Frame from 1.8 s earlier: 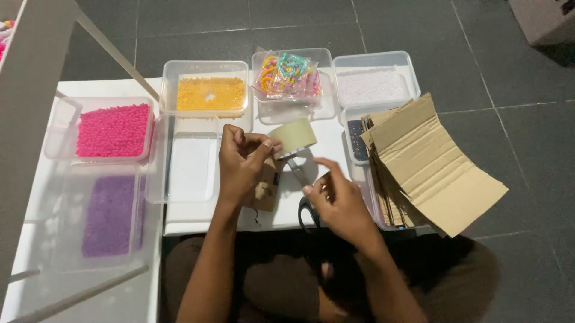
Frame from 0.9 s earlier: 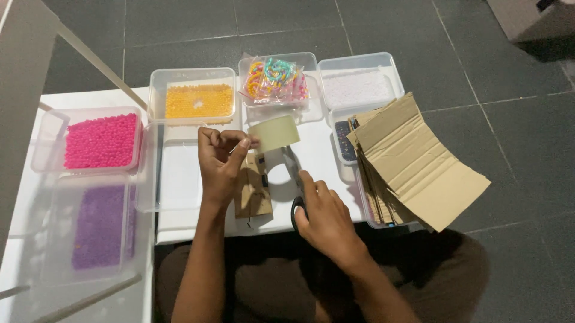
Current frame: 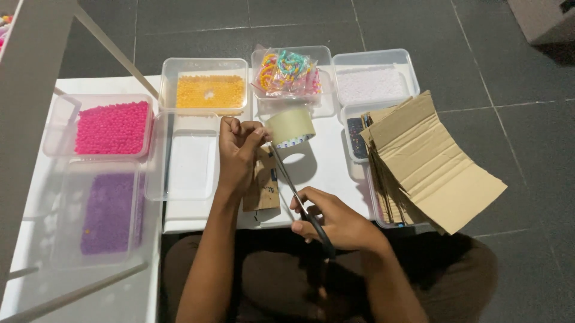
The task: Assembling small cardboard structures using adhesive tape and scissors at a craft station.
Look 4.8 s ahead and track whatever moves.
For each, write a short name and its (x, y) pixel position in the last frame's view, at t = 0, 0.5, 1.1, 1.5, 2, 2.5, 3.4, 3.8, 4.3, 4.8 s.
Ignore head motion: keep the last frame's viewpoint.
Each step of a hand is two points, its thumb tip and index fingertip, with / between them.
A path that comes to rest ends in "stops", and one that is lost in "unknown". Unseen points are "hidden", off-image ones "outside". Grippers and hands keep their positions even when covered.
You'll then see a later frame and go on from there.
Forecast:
roll of clear tape: (291, 127) (293, 124) (297, 126) (307, 134) (307, 134) (306, 135) (309, 134) (309, 135) (313, 135) (314, 135)
black-handled scissors: (299, 199) (300, 190) (301, 184) (303, 177) (303, 175) (304, 176) (306, 175) (306, 176) (308, 175) (304, 182)
left hand: (260, 127)/(236, 129) (260, 129)/(236, 130) (263, 132)/(239, 130) (275, 137)/(250, 134) (277, 138)/(252, 134) (277, 137)/(253, 135) (280, 136)/(256, 133) (277, 135)/(255, 133) (276, 134)/(254, 133) (274, 136)/(251, 136)
right hand: (292, 225)/(298, 213) (304, 214)/(294, 206) (312, 208)/(289, 196) (318, 191)/(290, 184) (323, 188)/(291, 183) (329, 185)/(293, 182) (326, 183)/(295, 181) (322, 185)/(295, 184) (317, 183)/(298, 180) (294, 198)/(296, 185)

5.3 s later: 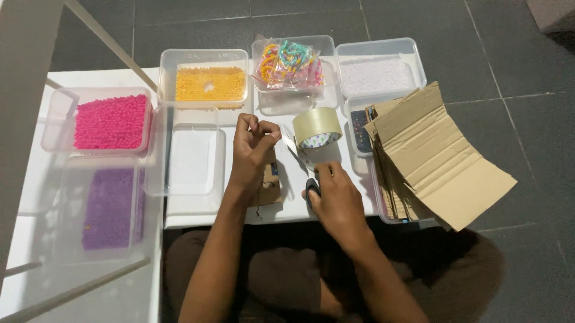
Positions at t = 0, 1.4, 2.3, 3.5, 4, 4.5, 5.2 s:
small folded cardboard box: (269, 180) (269, 180) (269, 180) (269, 180) (258, 169) (265, 168) (270, 159)
strip of clear tape: (279, 134) (307, 154) (316, 161) (319, 155) (318, 155) (317, 157) (307, 163)
left hand: (277, 133)/(252, 130) (305, 157)/(290, 140) (316, 169)/(305, 140) (289, 174)/(298, 150) (289, 175)/(287, 157) (271, 174)/(254, 142) (271, 179)/(258, 143)
right hand: (309, 194)/(317, 173) (310, 173)/(308, 154) (310, 168)/(317, 153) (315, 164)/(328, 152) (315, 162)/(326, 153) (316, 163)/(323, 158) (309, 175)/(313, 167)

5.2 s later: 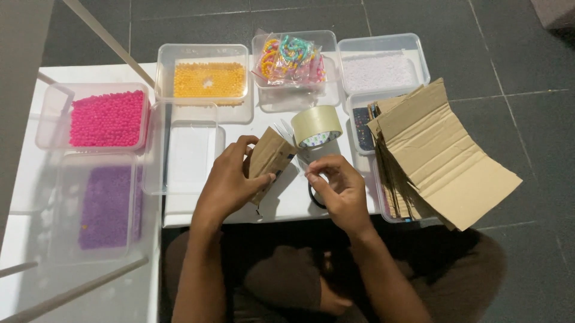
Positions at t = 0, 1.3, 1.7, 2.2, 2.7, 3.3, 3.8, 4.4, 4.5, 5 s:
small folded cardboard box: (269, 160) (290, 164) (292, 168) (296, 167) (297, 167) (297, 166) (297, 166) (308, 160) stops
left hand: (270, 179)/(256, 144) (281, 185)/(287, 140) (282, 183)/(289, 143) (284, 184)/(293, 150) (284, 186)/(293, 153) (284, 188)/(293, 154) (295, 184)/(294, 149) (317, 165)/(299, 151) (315, 166)/(297, 152) (315, 168)/(300, 157)
right hand: (308, 176)/(312, 168) (310, 180)/(329, 168) (316, 176)/(337, 167) (317, 174)/(341, 166) (315, 175)/(339, 168) (315, 174)/(339, 169) (313, 175)/(337, 169) (320, 171)/(340, 169) stops

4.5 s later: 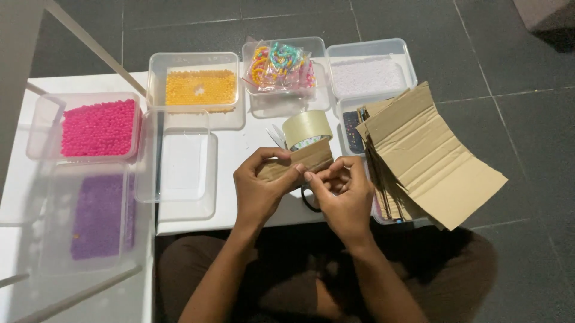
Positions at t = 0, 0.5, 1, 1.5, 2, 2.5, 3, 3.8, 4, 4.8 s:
small folded cardboard box: (296, 163) (298, 165) (295, 162) (291, 159) (274, 156) (275, 161) (283, 166) (282, 169) stops
left hand: (305, 169)/(287, 156) (305, 171)/(290, 160) (299, 165)/(284, 156) (296, 162)/(277, 148) (283, 173)/(259, 143) (284, 175)/(247, 123) (290, 179)/(266, 135) (290, 171)/(266, 156) (286, 168)/(264, 157) (285, 163)/(269, 158)
right hand: (309, 174)/(331, 171) (309, 176)/(329, 170) (306, 172)/(327, 175) (301, 167)/(330, 166) (282, 172)/(311, 124) (288, 173)/(296, 143) (289, 172)/(301, 152) (290, 168)/(299, 156) (292, 165)/(298, 158) (289, 160)/(297, 159)

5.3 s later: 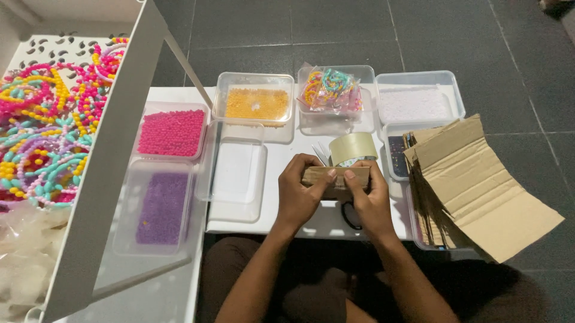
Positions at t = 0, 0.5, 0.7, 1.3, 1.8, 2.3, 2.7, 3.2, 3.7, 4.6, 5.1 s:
small folded cardboard box: (336, 181) (334, 181) (332, 180) (328, 169) (325, 167) (326, 164) (325, 171) (323, 185) (316, 188) stops
left hand: (336, 173)/(322, 170) (336, 176)/(319, 168) (322, 164)/(316, 165) (317, 169)/(305, 144) (328, 176)/(295, 129) (327, 176)/(298, 129) (323, 173)/(307, 148) (323, 173)/(321, 166) (318, 173)/(318, 161) (306, 162)/(307, 145) (307, 163)/(301, 143)
right hand: (345, 173)/(348, 173) (343, 172)/(343, 171) (361, 166)/(343, 158) (347, 176)/(355, 153) (349, 175)/(349, 153) (336, 190)/(351, 159) (343, 183)/(351, 163) (321, 203)/(339, 175) (329, 195)/(339, 170) (337, 182)/(356, 157) (338, 180)/(358, 154)

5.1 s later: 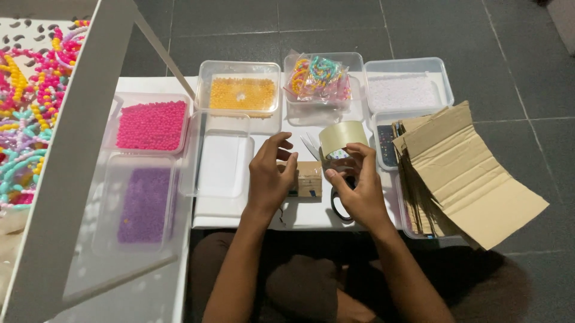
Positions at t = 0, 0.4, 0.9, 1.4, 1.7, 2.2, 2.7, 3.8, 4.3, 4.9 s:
roll of clear tape: (343, 140) (345, 139) (348, 133) (342, 140) (342, 140) (338, 142) (331, 146) stops
left hand: (295, 155)/(290, 134) (291, 149)/(285, 135) (295, 151)/(282, 139) (299, 153)/(287, 145) (284, 152)/(289, 137) (313, 160)/(306, 137) (320, 168)/(314, 143) (314, 165)/(315, 140) (314, 164)/(310, 136) (323, 182)/(323, 168)
right hand: (328, 171)/(347, 145) (331, 171)/(353, 144) (323, 180)/(330, 164) (324, 183)/(332, 169) (330, 182)/(348, 169) (333, 185)/(362, 159) (332, 180)/(355, 152) (334, 174)/(335, 152) (334, 179)/(335, 166) (338, 178)/(336, 163)

